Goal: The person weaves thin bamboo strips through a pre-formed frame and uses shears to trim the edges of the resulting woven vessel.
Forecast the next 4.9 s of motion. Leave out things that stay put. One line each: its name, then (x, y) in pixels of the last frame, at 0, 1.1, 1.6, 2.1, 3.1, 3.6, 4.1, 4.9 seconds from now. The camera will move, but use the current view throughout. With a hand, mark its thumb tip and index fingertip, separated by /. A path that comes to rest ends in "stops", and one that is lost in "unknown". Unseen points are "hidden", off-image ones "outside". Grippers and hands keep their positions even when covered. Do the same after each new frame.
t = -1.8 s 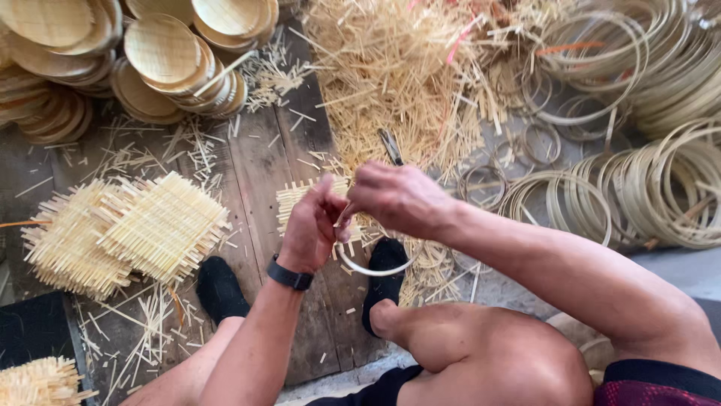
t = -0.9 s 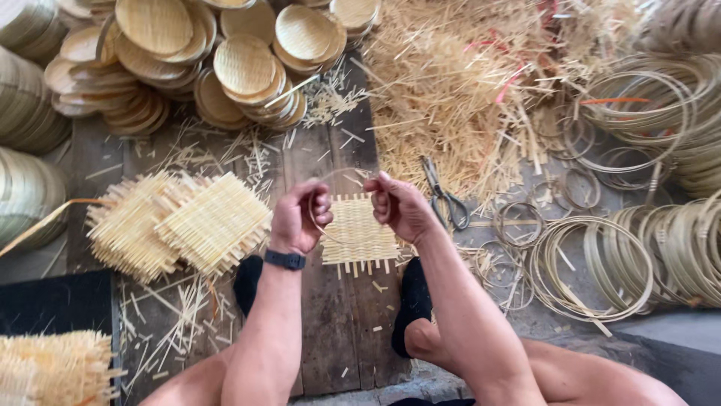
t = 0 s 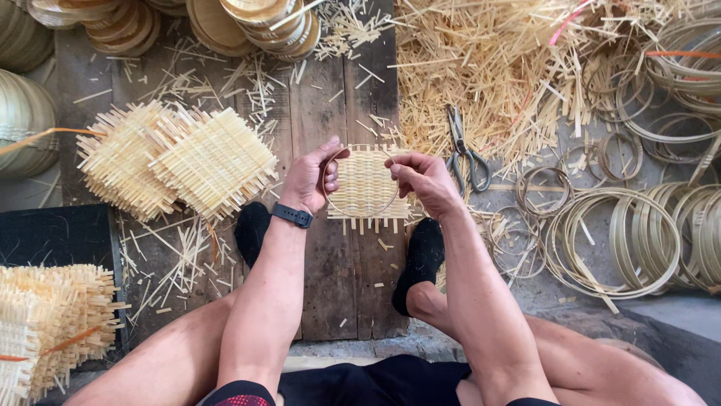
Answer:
small bamboo hoop: (362, 185) (369, 181) (371, 186) (368, 187) (376, 173) (379, 153) (375, 176) (379, 155)
woven bamboo mat: (366, 186) (366, 186) (366, 186) (381, 171) (409, 151) (428, 152) (454, 169) (452, 107)
metal shears: (463, 152) (463, 152) (463, 152) (463, 152) (463, 152) (463, 152) (463, 152) (487, 181)
round wooden mold with block handle: hidden hidden hidden hidden hidden hidden (377, 176) (380, 154)
left hand: (334, 140)/(344, 154) (341, 179)/(335, 171) (345, 181)/(339, 177) (353, 169)/(352, 162) (379, 143)/(370, 152) (379, 145)/(375, 129) (373, 192)/(371, 160) (387, 162)/(376, 131)
right hand: (392, 166)/(387, 166) (397, 174)/(400, 168) (396, 179)/(400, 174) (394, 178)/(398, 184) (392, 155)/(399, 172) (454, 126)/(459, 138) (466, 168)/(479, 152) (458, 202)/(473, 207)

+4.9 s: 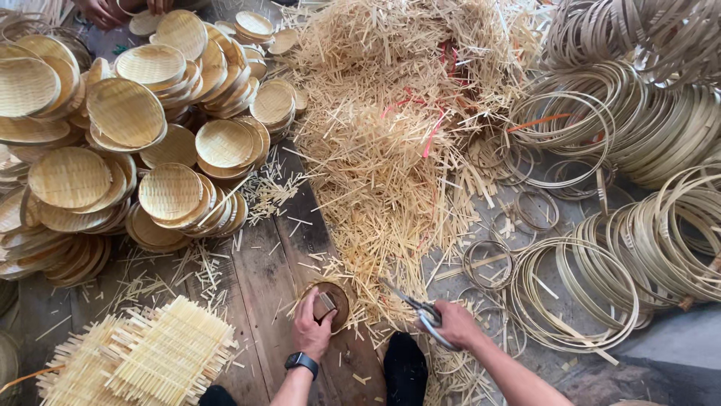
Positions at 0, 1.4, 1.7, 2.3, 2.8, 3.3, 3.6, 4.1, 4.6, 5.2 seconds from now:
metal shears: (421, 311) (375, 305) (377, 304) (372, 297) (367, 294) (367, 296) (365, 302) stops
round wooden mold with block handle: (326, 307) (324, 317) (325, 315) (329, 309) (331, 309) (323, 312) (325, 318) stops
left hand: (334, 312)/(315, 287) (336, 322)/(321, 302) (328, 327)/(327, 302) (337, 317)/(327, 294) (336, 319)/(327, 295) (326, 324)/(326, 299) (331, 328)/(320, 307) (326, 333)/(322, 311) (327, 331)/(320, 309) (326, 332)/(329, 315)
right hand: (416, 326)/(435, 322) (388, 311)/(398, 298) (395, 304)/(402, 297) (395, 310)/(396, 291) (394, 295)/(393, 286) (392, 296)/(393, 287) (385, 312)/(386, 290) (383, 313)/(393, 296) (380, 315)/(396, 296) (384, 309)/(392, 298)

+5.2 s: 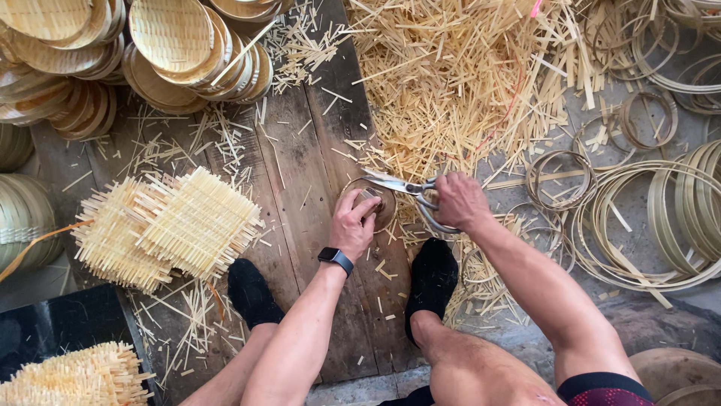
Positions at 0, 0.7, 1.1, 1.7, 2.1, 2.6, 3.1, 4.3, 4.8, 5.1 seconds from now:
small bamboo hoop: (367, 205) (358, 214) (374, 222) (386, 235) (376, 216) (373, 213) (355, 219) (186, 29) stops
woven bamboo mat: hidden hidden hidden hidden hidden (370, 214) (355, 219) (186, 29) stops
metal shears: (417, 193) (437, 181) (453, 166) stops
round wooden mold with block handle: (368, 206) (360, 214) (372, 224) (384, 235) (375, 214) (376, 216) (382, 225) (344, 212) (346, 216) (341, 212)
woven bamboo mat: (201, 222) (201, 222) (201, 222) (201, 222) (201, 222) (201, 222) (201, 222) (195, 220) (166, 202) (154, 212)
left hand: (372, 216)/(377, 200) (363, 216)/(373, 204) (360, 206)/(350, 200) (367, 222)/(361, 218) (358, 229)/(363, 227) (356, 225)/(353, 218) (330, 196)/(332, 219) (191, 246)/(175, 248) (158, 244)/(155, 252) (147, 249)/(136, 256)
right hand: (436, 200)/(446, 190) (446, 194)/(462, 190) (405, 208)/(412, 197) (397, 214)/(402, 215) (394, 220)/(398, 224) (391, 211)/(401, 208) (390, 215)/(388, 216) (366, 213)/(365, 216) (370, 217)/(370, 222) (369, 215)/(369, 221)

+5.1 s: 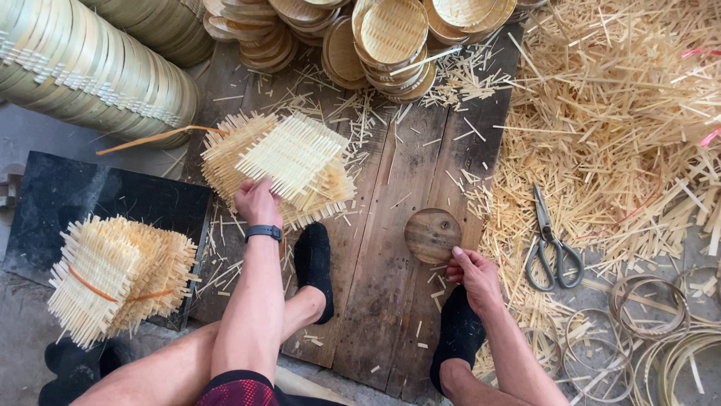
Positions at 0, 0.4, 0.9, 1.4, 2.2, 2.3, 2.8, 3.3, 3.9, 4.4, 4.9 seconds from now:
woven bamboo mat: (293, 156) (289, 117) (440, 246) (437, 240) (444, 235) stops
pale woven bamboo mat: (315, 186) (277, 155) (314, 163) stops
small bamboo hoop: hidden hidden hidden (652, 307) (673, 317) (665, 318) outside (604, 358) (472, 321) (444, 230) (442, 268)
left hand: (271, 180)/(261, 181) (270, 152)/(260, 145) (407, 237)/(405, 228) (407, 238)/(403, 230) (396, 220)/(376, 202) (388, 219)/(373, 204) (418, 211)/(409, 198) (520, 249)/(522, 254) (432, 199)/(437, 244) (401, 182)/(416, 194) (434, 208)/(422, 220)
right hand: (457, 251)/(452, 257) (461, 250)/(454, 254) (467, 253)/(473, 241) (461, 249)/(478, 235) (676, 332)/(702, 340) (680, 343)/(698, 351) outside (564, 272)/(574, 259) (453, 249)/(459, 250) (502, 212)/(476, 222) (474, 217)/(478, 247)

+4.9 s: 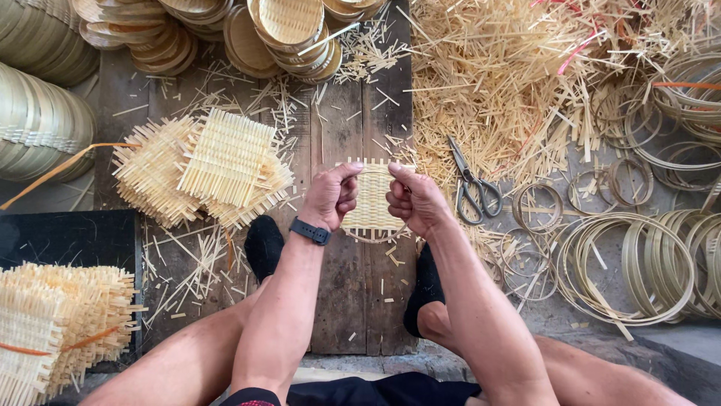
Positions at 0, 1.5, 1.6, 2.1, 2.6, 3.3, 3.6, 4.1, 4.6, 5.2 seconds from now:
metal shears: (471, 183) (471, 183) (471, 183) (471, 183) (471, 183) (471, 183) (471, 183) (471, 183) (461, 190) (444, 207)
round wooden mold with block handle: hidden hidden hidden hidden hidden hidden hidden (383, 177) (374, 196) (385, 190)
woven bamboo mat: (374, 198) (374, 198) (374, 198) (374, 198) (376, 190) (380, 198) (381, 201) (390, 182) (375, 196) (386, 186)
small bamboo hoop: (373, 205) (378, 201) (380, 200) (377, 197) (377, 194) (382, 193) (385, 192) (401, 182) (391, 183) (398, 175)
left hand: (357, 166)/(349, 179) (348, 196)/(345, 192) (349, 197)/(346, 193) (350, 198)/(345, 192) (357, 183)/(355, 177) (381, 173)/(373, 178) (381, 173)/(375, 182) (380, 202)/(383, 194) (385, 202)/(379, 178) (397, 205)/(378, 181)
right hand: (393, 163)/(403, 189) (401, 201)/(404, 197) (402, 200)/(405, 197) (400, 198)/(404, 194) (403, 189)/(401, 206) (398, 191)/(399, 197) (396, 182)/(401, 198) (528, 161)/(556, 174) (467, 215)/(478, 201) (444, 220)/(464, 209)

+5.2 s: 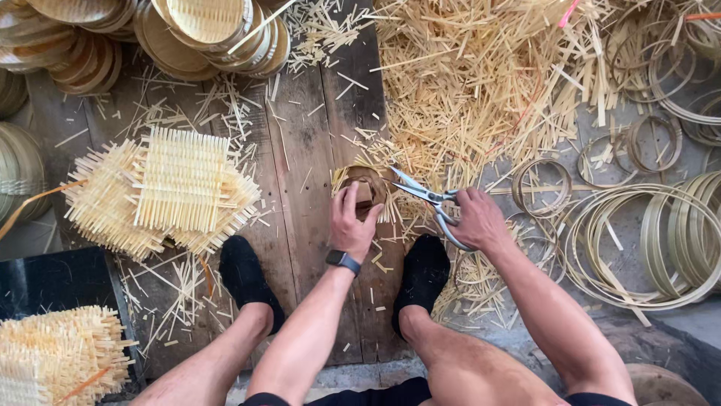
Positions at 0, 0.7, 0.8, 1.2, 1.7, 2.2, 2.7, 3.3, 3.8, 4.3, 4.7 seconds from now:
metal shears: (435, 201) (426, 192) (436, 187) (426, 192) (434, 194) (428, 188) (421, 189) (435, 188) (452, 169) (477, 154) (477, 154)
round wooden mold with block handle: (363, 192) (368, 196) (369, 198) (373, 199) (369, 198) (373, 198) (374, 200) (370, 198) (374, 196) (382, 208) (380, 206)
woven bamboo mat: (362, 189) (367, 191) (368, 193) (367, 196) (367, 192) (369, 190) (375, 196) hidden hidden hidden hidden
small bamboo hoop: (363, 193) (368, 197) (369, 198) (371, 201) (369, 198) (372, 198) (373, 200) (368, 198) (371, 195) (382, 208) (380, 206)
left hand: (379, 207)/(354, 183) (375, 206)/(361, 182) (374, 208)/(362, 182) (372, 212)/(375, 183) (376, 208)/(363, 181) (362, 212)/(377, 188) (378, 211)/(370, 186) (375, 218)/(381, 189) (373, 211)/(389, 192) (366, 197)/(360, 184) (364, 193)/(358, 185)
right hand: (435, 217)/(458, 200) (452, 192)/(458, 192) (461, 193)/(467, 194) (450, 191)/(460, 192) (455, 198)/(465, 190) (447, 198)/(457, 183) (445, 202)/(446, 181) (455, 191)/(465, 189) (471, 193)/(478, 196) (401, 193)/(402, 191) (399, 190)/(403, 191)

